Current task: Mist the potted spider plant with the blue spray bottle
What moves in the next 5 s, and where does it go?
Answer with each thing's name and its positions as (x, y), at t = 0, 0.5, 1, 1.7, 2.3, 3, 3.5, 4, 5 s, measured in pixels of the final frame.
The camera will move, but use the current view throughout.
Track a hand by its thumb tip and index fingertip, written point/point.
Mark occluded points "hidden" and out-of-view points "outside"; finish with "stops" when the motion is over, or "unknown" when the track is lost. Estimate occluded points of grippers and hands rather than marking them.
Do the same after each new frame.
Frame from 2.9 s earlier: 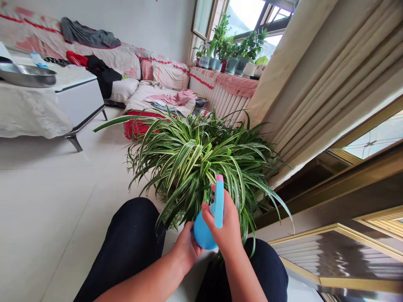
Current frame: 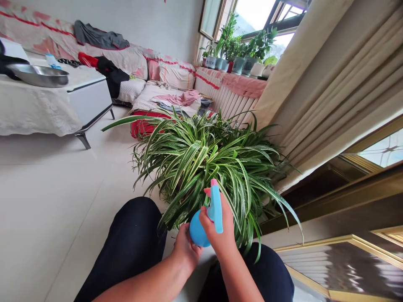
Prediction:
blue spray bottle: (206, 220) (208, 219) (211, 221) (217, 226) (226, 223) (223, 220) (216, 215) (203, 217) (200, 217)
left hand: (194, 224)/(197, 221) (196, 224)/(198, 224) (196, 222)/(200, 223) (201, 224)/(207, 226) (202, 221)/(206, 225) (202, 221)/(208, 222) (194, 217)/(201, 216) (195, 219)/(198, 218) unknown
right hand: (203, 208)/(204, 190) (205, 206)/(209, 184) (216, 201)/(221, 185) (228, 202)/(230, 196) (230, 199)/(236, 186) (225, 206)/(233, 184) (221, 202)/(228, 184) (203, 205)/(207, 190) (195, 211)/(198, 197)

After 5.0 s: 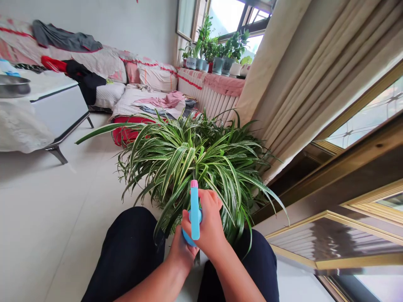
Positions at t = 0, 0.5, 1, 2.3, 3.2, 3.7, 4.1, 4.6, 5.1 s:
blue spray bottle: (193, 218) (196, 217) (198, 217) (207, 214) (205, 220) (195, 216) (196, 217) (204, 214) (216, 214)
right hand: (187, 214)/(189, 199) (193, 203)/(197, 187) (193, 197)/(197, 188) (208, 189)/(212, 183) (203, 192)/(208, 187) (191, 207)/(194, 187) (191, 204)/(193, 184) (201, 198)/(209, 178) (218, 191)/(223, 184)

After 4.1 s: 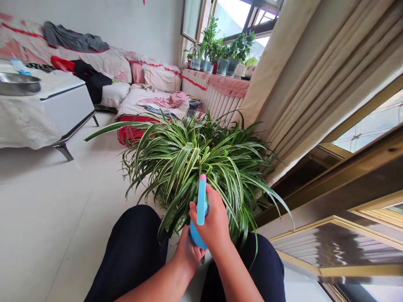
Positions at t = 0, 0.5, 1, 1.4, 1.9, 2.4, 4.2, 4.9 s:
blue spray bottle: (200, 217) (208, 215) (220, 215) (224, 215) (225, 215) (220, 216) (202, 211) (219, 210)
left hand: (197, 221)/(200, 222) (199, 220)/(202, 218) (199, 217)/(214, 216) (207, 219)/(213, 219) stops
right hand: (195, 204)/(198, 184) (205, 198)/(213, 179) (223, 192)/(228, 185) (227, 192)/(234, 180) (230, 191)/(237, 183) (219, 195)/(227, 181) (199, 199)/(205, 177) (221, 188)/(225, 176)

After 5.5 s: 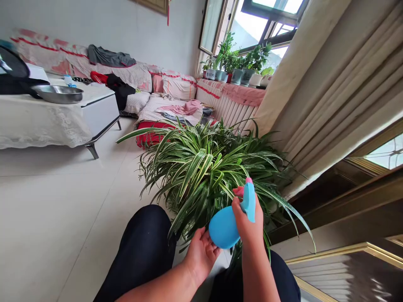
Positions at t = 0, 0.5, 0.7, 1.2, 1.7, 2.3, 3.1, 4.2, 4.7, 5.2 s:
blue spray bottle: (230, 220) (228, 219) (222, 219) (224, 222) (223, 219) (245, 223) (274, 238) (202, 240) (190, 240) (191, 251)
left hand: (208, 227)/(215, 226) (207, 226)/(215, 226) (206, 228)/(212, 225) (208, 232)/(215, 228) (205, 232)/(212, 228) (210, 226)/(225, 228) (227, 233)/(245, 248) unknown
right hand: (234, 197)/(236, 189) (229, 196)/(235, 184) (222, 199)/(226, 186) (224, 200)/(226, 195) (222, 197)/(227, 187) (252, 199)/(254, 193) (283, 210)/(284, 198) (185, 244)/(205, 203) (209, 245)/(195, 243) (203, 258)/(192, 251)

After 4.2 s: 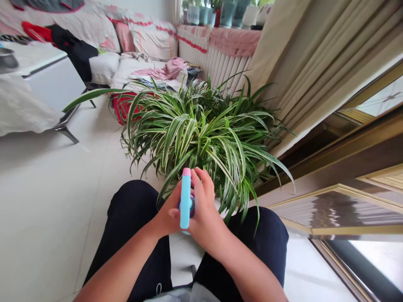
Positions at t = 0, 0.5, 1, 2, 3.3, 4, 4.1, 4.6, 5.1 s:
blue spray bottle: (186, 203) (181, 204) (184, 212) (180, 215) (177, 218) (177, 218) (178, 215) (184, 211) (185, 209)
right hand: (169, 209)/(189, 170) (200, 205)/(188, 205) (197, 216)/(187, 212) (189, 224)/(174, 226) (186, 226)/(170, 234) (185, 228)/(169, 236) (187, 225)/(172, 231) (192, 217)/(179, 217) (194, 217)/(181, 215)

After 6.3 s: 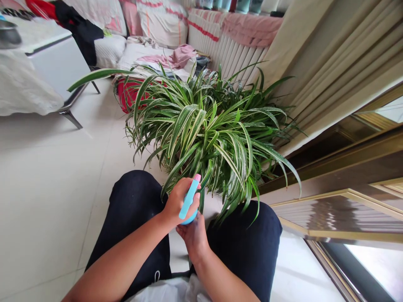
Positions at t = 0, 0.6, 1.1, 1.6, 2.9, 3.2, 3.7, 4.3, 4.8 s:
blue spray bottle: (190, 203) (197, 206) (193, 205) (173, 191) (160, 190) (160, 187) (164, 190) (171, 196) (181, 208)
left hand: (197, 194)/(200, 189) (206, 205)/(211, 195) (202, 198)/(206, 195) (177, 183)/(173, 171) (153, 174)/(159, 171) (161, 171)/(161, 164) (164, 173)/(168, 167) (179, 190)/(183, 176) (187, 204)/(193, 190)
right hand: (195, 210)/(183, 208) (197, 207)/(182, 211) (194, 212)/(181, 213) (200, 203)/(191, 206) (193, 206)/(186, 208) (192, 207)/(185, 208) (190, 206)/(184, 209) (191, 207)/(184, 210) (192, 205)/(182, 205)

